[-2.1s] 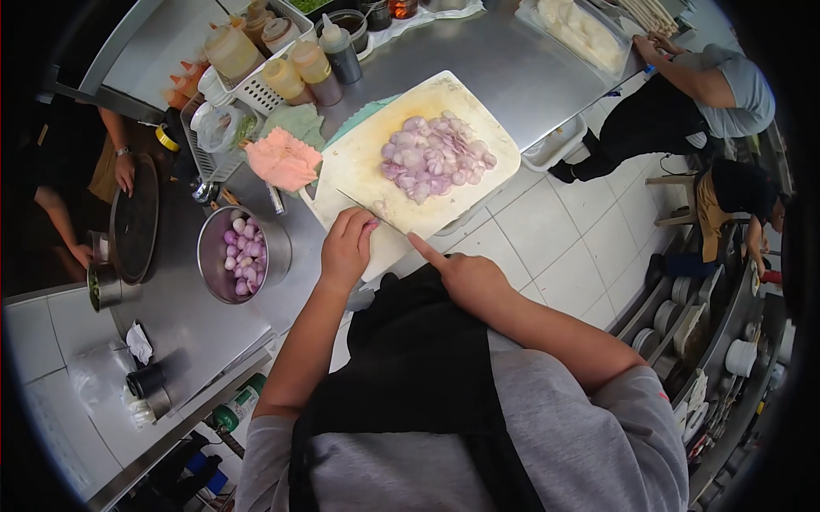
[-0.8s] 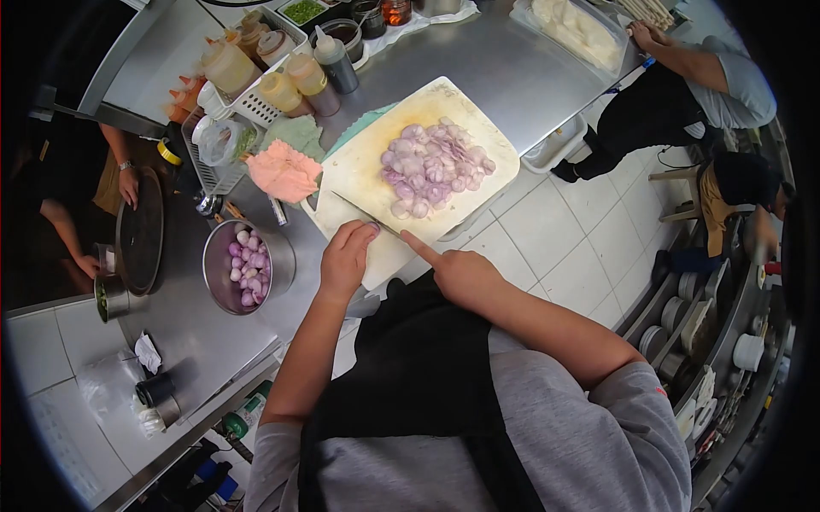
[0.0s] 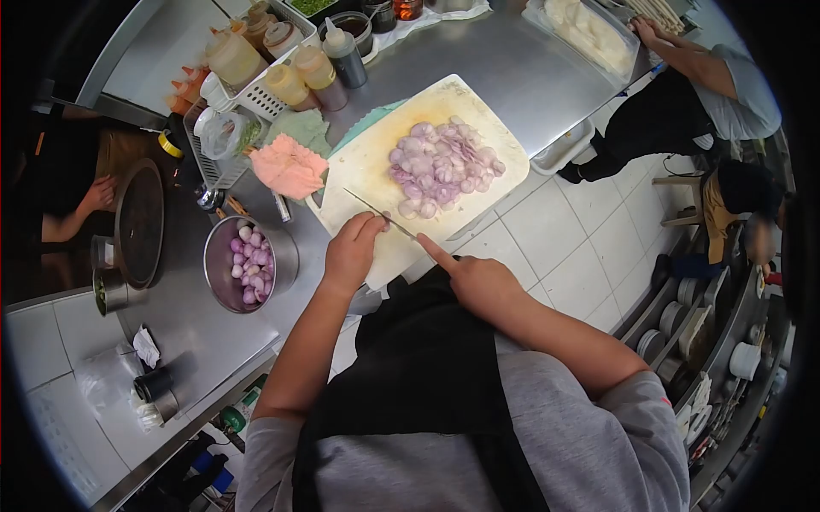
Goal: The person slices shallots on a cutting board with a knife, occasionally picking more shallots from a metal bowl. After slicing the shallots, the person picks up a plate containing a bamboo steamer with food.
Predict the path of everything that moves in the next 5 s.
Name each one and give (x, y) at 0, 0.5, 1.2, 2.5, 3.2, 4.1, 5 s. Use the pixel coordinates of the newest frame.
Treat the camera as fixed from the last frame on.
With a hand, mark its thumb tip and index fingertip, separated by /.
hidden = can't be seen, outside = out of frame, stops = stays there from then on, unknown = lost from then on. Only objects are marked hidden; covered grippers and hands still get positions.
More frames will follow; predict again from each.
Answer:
right hand: (459, 277)/(425, 230) (449, 271)/(414, 227) (460, 286)/(424, 238) (441, 276)/(409, 230) (454, 265)/(427, 216) (461, 281)/(430, 237) (474, 289)/(436, 243)

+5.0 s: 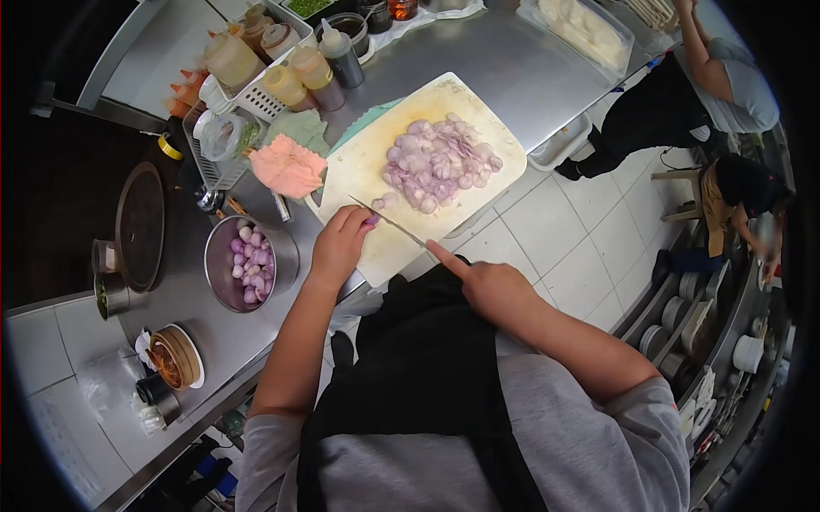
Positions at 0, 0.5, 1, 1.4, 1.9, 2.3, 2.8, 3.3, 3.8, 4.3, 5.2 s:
kitchen knife with yellow-orange handle: (405, 233) (392, 227) (394, 227) (397, 225) (400, 223) (390, 227) (408, 237) (395, 237) (387, 237) (386, 236) (392, 241)
left hand: (371, 223)/(369, 212) (374, 225)/(369, 213) (374, 223)/(370, 211) (380, 228)/(375, 212) (378, 236)/(377, 223) (366, 237)/(370, 230) (362, 234)/(367, 226) stops
right hand: (474, 284)/(435, 238) (452, 276)/(417, 231) (453, 273)/(419, 230) (449, 269)/(417, 226) (448, 266)/(413, 222) (445, 271)/(409, 228) (466, 282)/(428, 239) (454, 276)/(415, 236) (451, 278)/(412, 240) (449, 276)/(411, 239) (458, 283)/(418, 242)

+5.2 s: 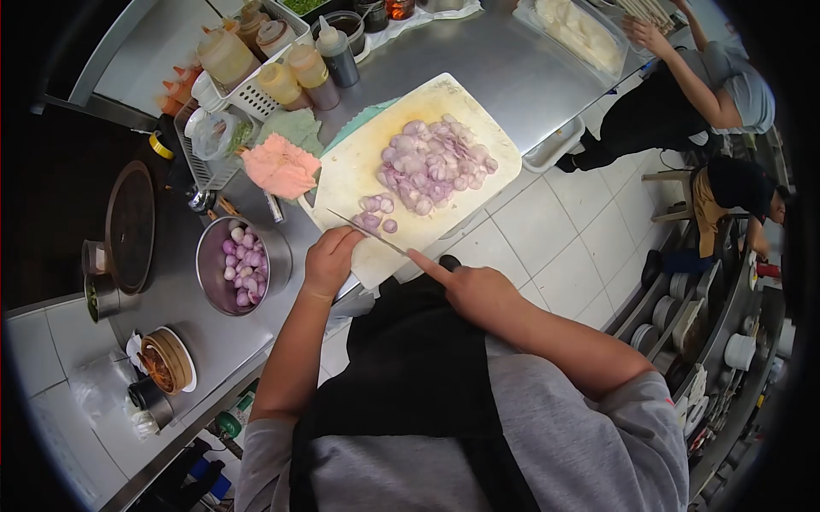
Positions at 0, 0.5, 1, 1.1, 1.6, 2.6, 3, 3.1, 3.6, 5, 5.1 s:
kitchen knife with yellow-orange handle: (387, 243) (378, 240) (367, 235) (369, 234) (429, 187) (487, 86) (440, 95) stops
bamboo steamer with food: (165, 360) (165, 360) (165, 360) (165, 360) (165, 360) (165, 360) (165, 360) (165, 360) (166, 358) (260, 316) (279, 326)
round white plate: (174, 361) (174, 361) (174, 361) (174, 361) (174, 361) (174, 361) (174, 361) (174, 361) (176, 359) (281, 328) (300, 328)
left hand: (353, 238)/(363, 229) (350, 238)/(356, 229) (352, 238)/(357, 230) (352, 238)/(358, 230) (386, 216)/(371, 192) (403, 191)/(402, 155) (301, 302)/(284, 275) (219, 380)/(194, 375) (177, 387)/(184, 380) (259, 377)/(250, 360) (277, 387)/(264, 366)
right hand: (454, 285)/(415, 244) (442, 283)/(403, 243) (429, 276)/(389, 237) (430, 275)/(391, 234) (464, 231)/(442, 179) (522, 113)/(504, 78) (472, 109)/(443, 78) (412, 110)/(376, 76) (145, 350)/(153, 334) (245, 282)/(246, 260) (260, 294)/(257, 273)

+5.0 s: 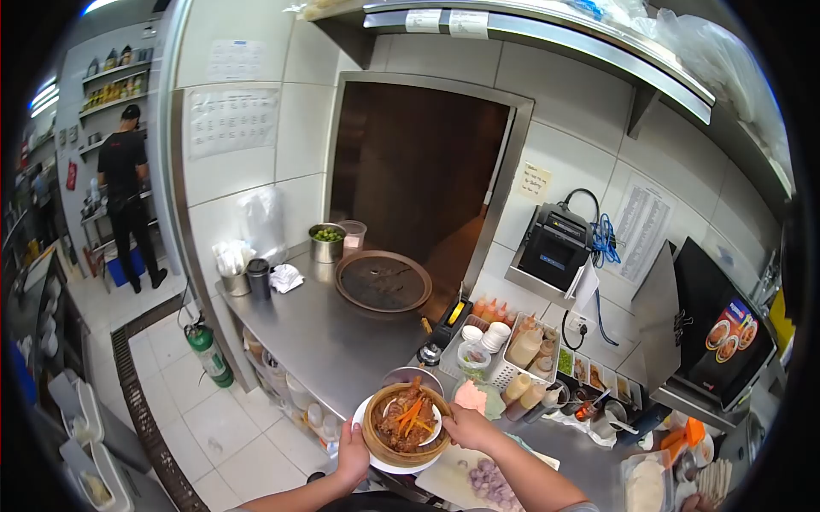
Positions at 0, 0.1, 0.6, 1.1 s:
bamboo steamer with food: (406, 422) (406, 435) (383, 464) outside
round white plate: (396, 435) (396, 446) (373, 474) (351, 503)
left hand: (354, 421)/(360, 413) (353, 434)/(359, 424) (326, 462)/(335, 450) (311, 493)/(322, 483)
right hand: (443, 415)/(443, 410) (442, 424)/(441, 419) (423, 464)/(424, 450) outside

